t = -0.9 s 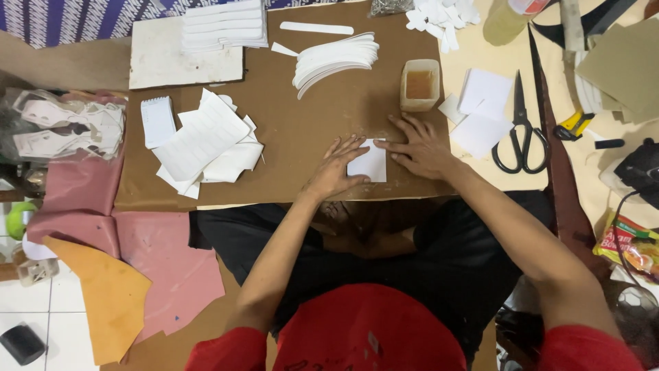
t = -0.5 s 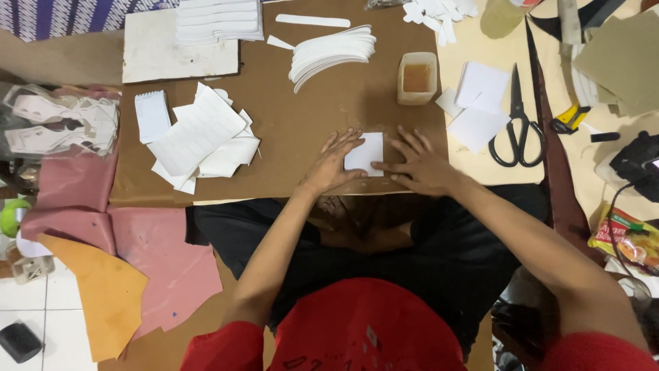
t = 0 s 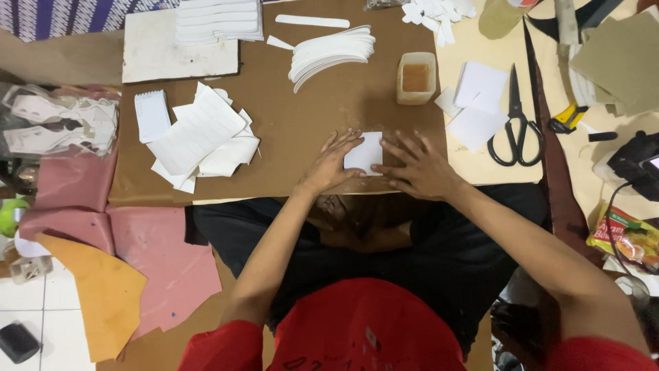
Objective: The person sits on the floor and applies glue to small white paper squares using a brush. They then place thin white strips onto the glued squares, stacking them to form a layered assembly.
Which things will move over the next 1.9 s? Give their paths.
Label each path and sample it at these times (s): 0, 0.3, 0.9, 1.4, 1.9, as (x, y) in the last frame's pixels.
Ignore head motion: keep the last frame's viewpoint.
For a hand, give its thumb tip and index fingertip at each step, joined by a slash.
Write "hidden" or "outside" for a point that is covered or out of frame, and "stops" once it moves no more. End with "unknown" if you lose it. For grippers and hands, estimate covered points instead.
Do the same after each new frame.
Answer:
left hand: (366, 176)/(365, 139) (366, 178)/(365, 140) (366, 175)/(367, 140) (332, 139)/(342, 126) (325, 144)/(332, 130)
right hand: (388, 184)/(375, 169) (387, 153)/(378, 138) (388, 191)/(378, 177) (408, 85)/(418, 68) (419, 94)/(424, 98)

